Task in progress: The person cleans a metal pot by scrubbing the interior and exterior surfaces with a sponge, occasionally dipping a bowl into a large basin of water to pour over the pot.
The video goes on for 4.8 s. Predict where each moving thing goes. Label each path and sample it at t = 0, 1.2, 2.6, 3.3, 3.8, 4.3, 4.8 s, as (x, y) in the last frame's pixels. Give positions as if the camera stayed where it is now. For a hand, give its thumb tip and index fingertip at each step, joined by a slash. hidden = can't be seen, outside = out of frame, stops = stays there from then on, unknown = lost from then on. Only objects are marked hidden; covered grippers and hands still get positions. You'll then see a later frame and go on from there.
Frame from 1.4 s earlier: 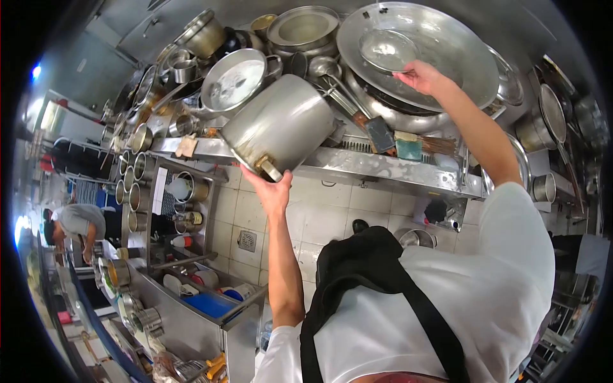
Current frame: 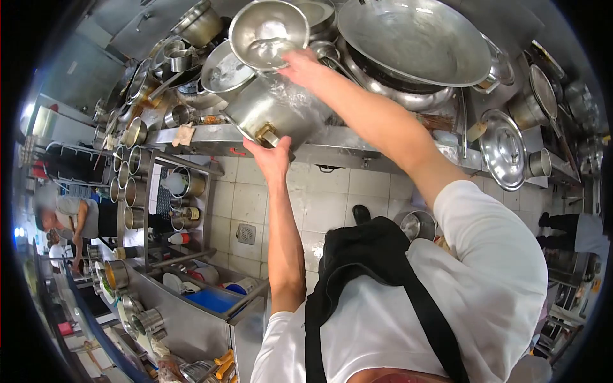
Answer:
large steel stockpot: (279, 112) (286, 100) (290, 91) (272, 100) (277, 103) (292, 96) (292, 104)
small steel bowl: (269, 34) (428, 26) stops
light blue sponge: hidden (406, 126) (252, 96) (268, 109) (259, 119) (302, 96) (421, 54)
left hand: (286, 137)/(250, 128) (287, 142)/(256, 136) (284, 132)/(258, 117) (280, 145)/(252, 128) (276, 149)/(248, 133) (279, 120)/(259, 108) (273, 133)/(252, 124)
right hand: (283, 53)/(287, 44) (403, 121)/(424, 116) (254, 101)/(250, 90) (260, 113)/(262, 98) (261, 134)/(257, 120) (302, 97)/(303, 89) (387, 53)/(388, 52)

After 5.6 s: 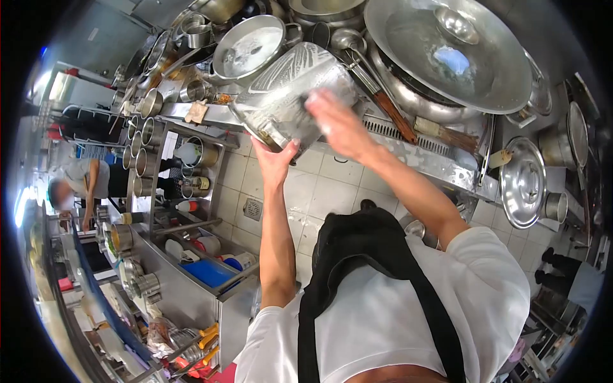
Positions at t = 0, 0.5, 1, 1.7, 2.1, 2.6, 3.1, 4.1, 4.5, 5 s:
large steel stockpot: (294, 99) (271, 104) (267, 104) (264, 109) (262, 109) (261, 113) (257, 116) (244, 129) stops
dark scouring pad: (312, 103) (271, 126) (268, 116) (264, 115) (271, 120) (265, 115) (253, 104) (218, 119) stops
left hand: (296, 139)/(267, 121) (266, 148)/(245, 126) (266, 140)/(247, 119) (263, 143)/(244, 123) (261, 143)/(243, 122) (259, 151)/(244, 127) (252, 150)/(233, 124) (234, 161)/(222, 139) (236, 159)/(220, 140) (243, 157)/(226, 136)
right hand: (315, 123)/(311, 102) (277, 143)/(260, 130) (265, 119)/(255, 104) (263, 126)/(254, 115) (271, 131)/(264, 116) (268, 140)/(256, 125) (258, 116)/(245, 110) (215, 125)/(208, 118) (220, 125)/(213, 118) (218, 131)/(214, 123)

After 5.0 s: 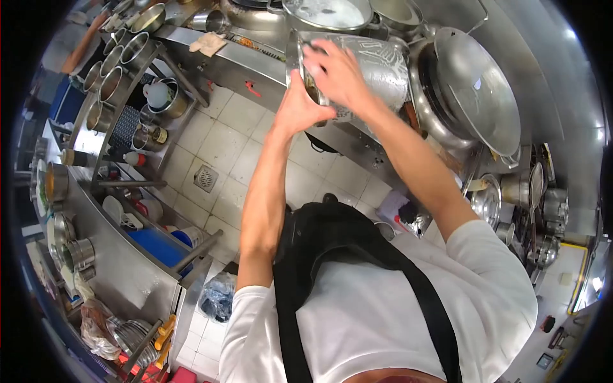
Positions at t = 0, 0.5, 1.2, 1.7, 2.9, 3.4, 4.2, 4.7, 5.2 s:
large steel stockpot: (350, 75) (353, 79) (355, 74) (361, 76) (385, 80) (402, 88) (365, 78) (376, 72) (373, 68)
dark scouring pad: (314, 52) (319, 53) (344, 63) (378, 60) (425, 83) (424, 93) (430, 83) (401, 59) (410, 58)
left hand: (331, 108)/(308, 75) (342, 110)/(311, 74) (336, 107)/(313, 74) (340, 105)/(320, 74) (375, 63)/(363, 52) (397, 54)/(381, 50) (346, 51)/(310, 48) (354, 61)/(325, 41) (349, 60)/(322, 42)
right hand: (310, 65)/(302, 54) (310, 67)/(315, 53) (337, 80)/(331, 70) (369, 64)/(363, 53) (417, 86)/(417, 74) (408, 99)/(423, 82) (422, 90)/(433, 76) (394, 70)/(391, 56) (400, 60)/(401, 52)

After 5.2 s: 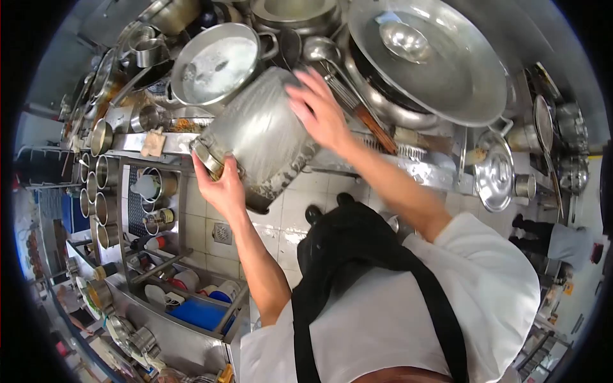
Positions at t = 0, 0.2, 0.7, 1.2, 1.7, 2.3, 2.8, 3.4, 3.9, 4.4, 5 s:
large steel stockpot: (262, 135) (265, 133) (275, 134) (278, 131) (282, 130) (280, 130) (283, 132) (275, 132) (280, 136) (285, 134) (294, 127)
dark scouring pad: (301, 91) (309, 91) (278, 70) (320, 85) (304, 73) (306, 76) (314, 83) (296, 100) (300, 80) (263, 167) (284, 136)
left hand: (228, 153)/(201, 146) (231, 145)/(215, 146) (238, 148)/(222, 148) (239, 149)/(222, 151) (244, 150)/(227, 153) (244, 152)/(225, 155) (241, 151)/(222, 154) (243, 148)/(224, 151) (249, 147)/(224, 153) (238, 139)/(226, 140) (237, 118)/(230, 124)
right hand: (290, 103)/(287, 89) (304, 107)/(302, 92) (277, 77)/(275, 68) (307, 89)/(306, 75) (300, 79)/(293, 64) (302, 77)/(296, 65) (309, 79)/(305, 71) (301, 117)/(291, 100) (305, 103)/(294, 84) (277, 198)/(259, 186) (283, 163)/(277, 140)

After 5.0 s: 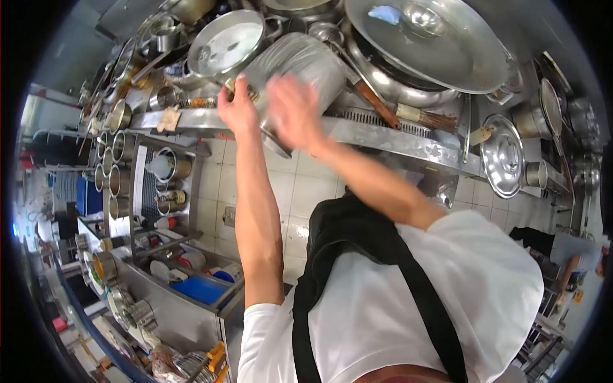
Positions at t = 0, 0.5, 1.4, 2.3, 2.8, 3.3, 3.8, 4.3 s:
large steel stockpot: (290, 86) (287, 92) (285, 90) (300, 77) (287, 81) (294, 79) (282, 87) (276, 91)
dark scouring pad: (278, 88) (300, 81) (253, 105) (333, 46) (328, 41) (257, 91) (243, 101) (243, 111)
left hand: (239, 75)/(235, 84) (230, 75)/(223, 85) (229, 82)/(221, 98) (317, 88)/(291, 43) (247, 79)/(233, 88) (228, 83)/(240, 78) (213, 92)/(229, 83) (209, 90)/(226, 81)
right hand: (276, 112)/(272, 91) (300, 106)/(289, 93) (259, 139)/(252, 122) (322, 53)/(325, 36) (323, 57)/(324, 42) (274, 100)/(263, 87) (249, 118)/(237, 106) (249, 130)/(242, 112)

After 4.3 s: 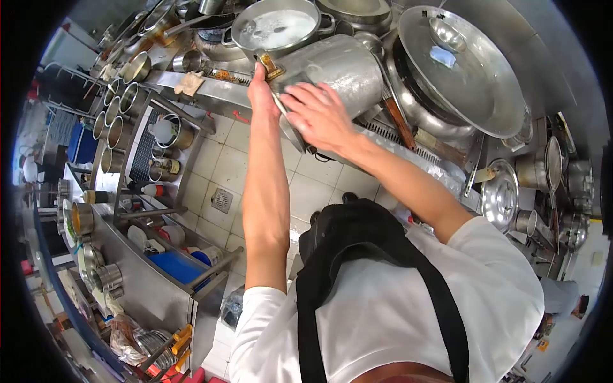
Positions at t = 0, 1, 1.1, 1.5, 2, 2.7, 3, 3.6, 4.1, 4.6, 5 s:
large steel stockpot: (323, 84) (336, 77) (332, 84) (328, 84) (338, 82) (333, 87) (334, 87) (326, 87) (333, 84) (336, 84) (339, 84)
dark scouring pad: (292, 92) (320, 74) (330, 72) (373, 62) (313, 82) (335, 76) (336, 86) (390, 68) (360, 36) (366, 44) (376, 60)
left hand: (257, 62)/(276, 59) (292, 62)/(294, 63) (287, 67)/(287, 69) (278, 66)/(279, 69) (281, 61)/(282, 66) (275, 62)/(280, 66) (274, 61)/(283, 65) (288, 59)/(263, 69) (290, 57)/(282, 60) (293, 57)/(285, 60) (297, 55)/(288, 58)
right hand: (293, 112)/(289, 93) (305, 109)/(303, 88) (324, 108)/(315, 92) (362, 77)/(358, 61) (304, 120)/(297, 98) (331, 108)/(323, 89) (330, 124)/(324, 106) (380, 73)/(391, 59) (359, 36)/(355, 30) (368, 39)/(368, 42) (374, 51)/(373, 58)

